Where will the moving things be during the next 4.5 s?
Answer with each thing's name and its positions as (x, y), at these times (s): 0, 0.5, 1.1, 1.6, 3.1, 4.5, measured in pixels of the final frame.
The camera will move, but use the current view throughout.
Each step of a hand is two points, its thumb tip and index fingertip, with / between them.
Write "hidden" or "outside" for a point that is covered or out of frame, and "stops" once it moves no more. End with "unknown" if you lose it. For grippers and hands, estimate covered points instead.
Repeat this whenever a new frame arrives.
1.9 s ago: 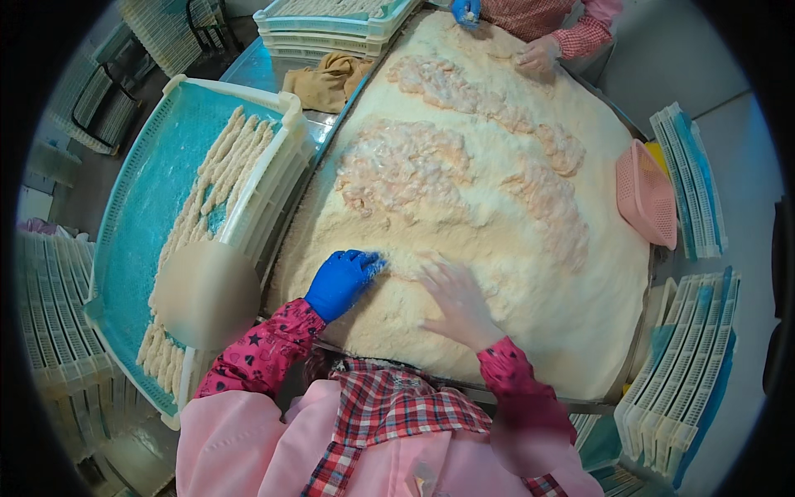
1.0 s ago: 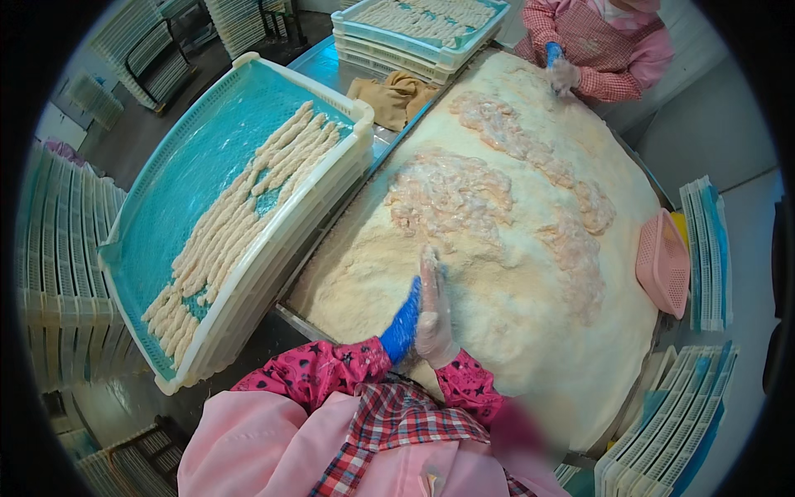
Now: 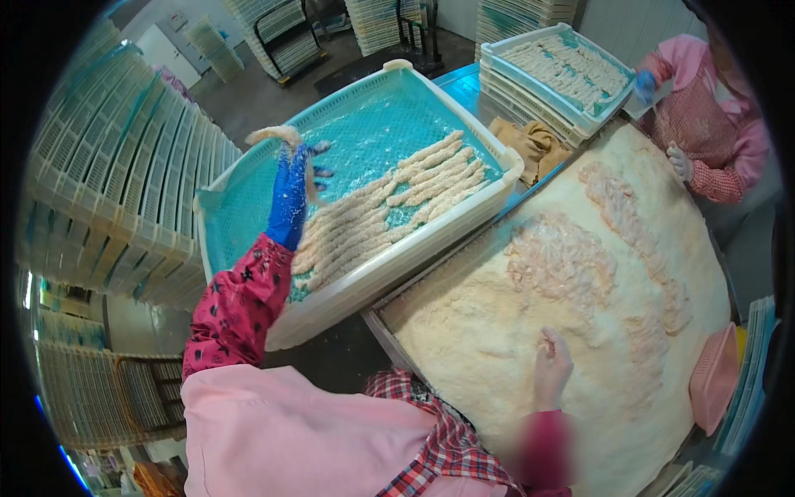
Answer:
floured chicken strip: (296, 144) (340, 191) hidden hidden hidden hidden
floured chicken strip: (545, 340) (541, 323) (529, 345) (533, 356) (518, 330) (527, 371)
left hand: (315, 156)/(328, 148) (319, 173)/(335, 174) (489, 356)/(507, 333) (510, 336)/(529, 312) (509, 311)/(537, 313) (528, 352)/(536, 341)
right hand: (541, 348)/(551, 331) (536, 329)/(542, 321) (534, 369)/(553, 354) (578, 398)/(588, 385) (513, 363)/(524, 342) (548, 365)/(568, 334)

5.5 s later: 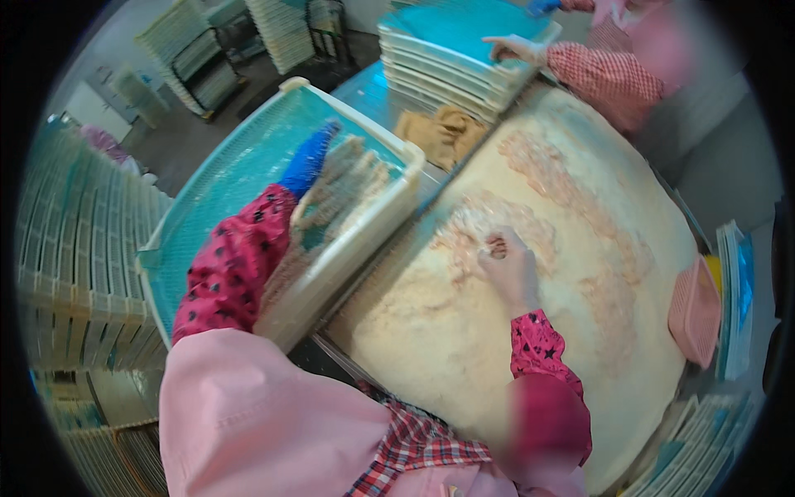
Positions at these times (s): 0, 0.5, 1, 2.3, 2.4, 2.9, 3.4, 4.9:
floured chicken strip: (493, 246) (477, 334) (483, 337) (329, 248) (240, 193) (265, 216) (266, 209) (266, 209)
floured chicken strip: hidden hidden hidden (464, 241) (472, 242) (496, 252) (464, 325) (468, 337)
left hand: (327, 130)/(336, 126) (459, 353)/(466, 326) (465, 356)/(480, 335) (285, 227)/(307, 209) (224, 192)/(233, 175) (244, 210)/(262, 205) (419, 325)/(426, 287) (460, 310)/(485, 303)
right hand: (485, 256)/(487, 248) (488, 354)/(500, 337) (487, 359)/(492, 335) (464, 255)/(461, 248) (473, 256)/(471, 253) (489, 260)/(490, 247) (474, 339)/(478, 327) (474, 366)/(479, 349)

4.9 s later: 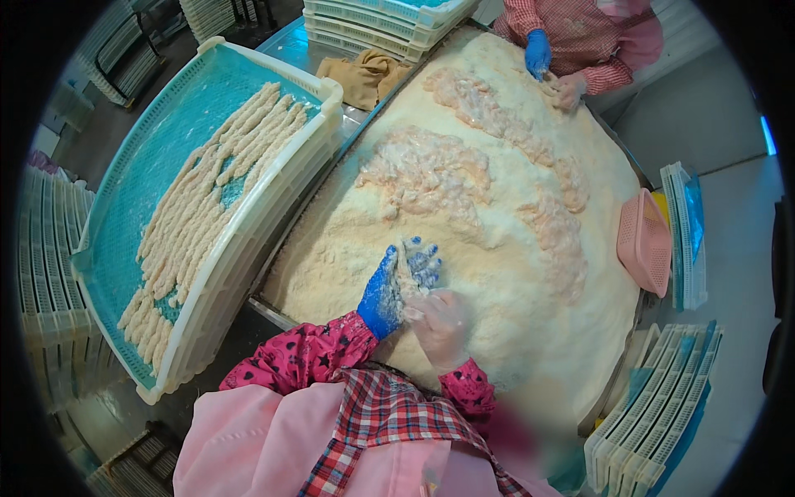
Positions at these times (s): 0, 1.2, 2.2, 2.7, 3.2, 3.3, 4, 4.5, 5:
floured chicken strip: (406, 276) (105, 263) (127, 297) stops
floured chicken strip: hidden hidden hidden (456, 261) (455, 267) (450, 266) (448, 268) (433, 267) (421, 285)
left hand: (392, 248)/(419, 238) (95, 265)/(111, 240) (419, 287)/(422, 261) (446, 308)/(456, 290) (430, 272)/(438, 249) (417, 266)/(425, 236) (390, 277)/(400, 253) (399, 250)/(409, 229) (381, 295)/(395, 273)
right hand: (417, 305)/(420, 286) (445, 181)/(443, 175) (466, 303)/(478, 283) (458, 264)/(468, 255) (489, 277)/(501, 262) (481, 277)/(494, 261) (472, 300)/(474, 292) (469, 310)/(476, 297) (459, 292)/(458, 279)

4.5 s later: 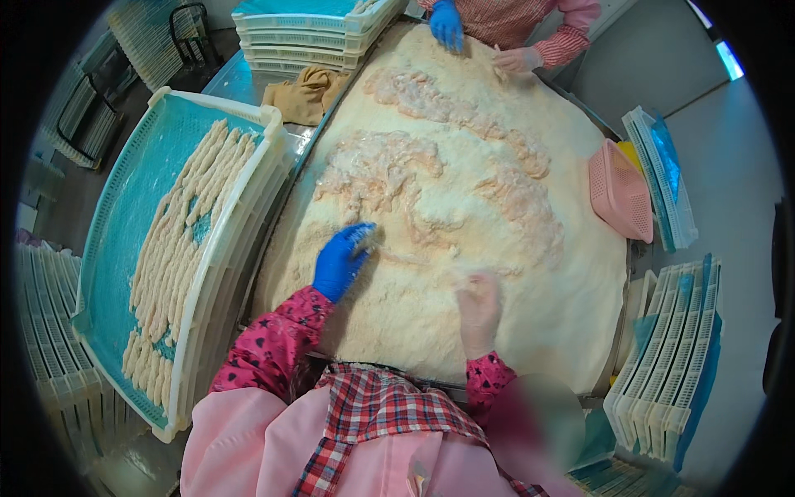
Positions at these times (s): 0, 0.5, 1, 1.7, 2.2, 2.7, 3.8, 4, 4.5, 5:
floured chicken strip: (404, 261) (397, 281) (381, 306) (306, 247) (187, 151) (201, 144) stops
floured chicken strip: hidden hidden hidden hidden (406, 283) (406, 283) (406, 283) (413, 281) (405, 307) (355, 265)
floured chicken strip: hidden hidden hidden hidden hidden hidden (416, 223) (416, 223) (416, 223) (419, 245)
left hand: (370, 252)/(375, 230) (363, 298)/(371, 275) (383, 300)/(389, 276) (284, 221)/(319, 208) (182, 133)/(193, 133) (179, 191)/(184, 171) (372, 287)/(383, 267) (376, 280)/(389, 259) (410, 303)/(409, 273) (359, 290)/(347, 269)
right hand: (449, 296)/(453, 282) (437, 280)/(434, 268) (379, 277)/(379, 246) (421, 299)/(415, 276) (509, 275)/(513, 264) (486, 295)/(482, 277) (440, 288)/(443, 276) (440, 285)/(443, 270) (402, 288)/(407, 248) (442, 265)/(446, 253)

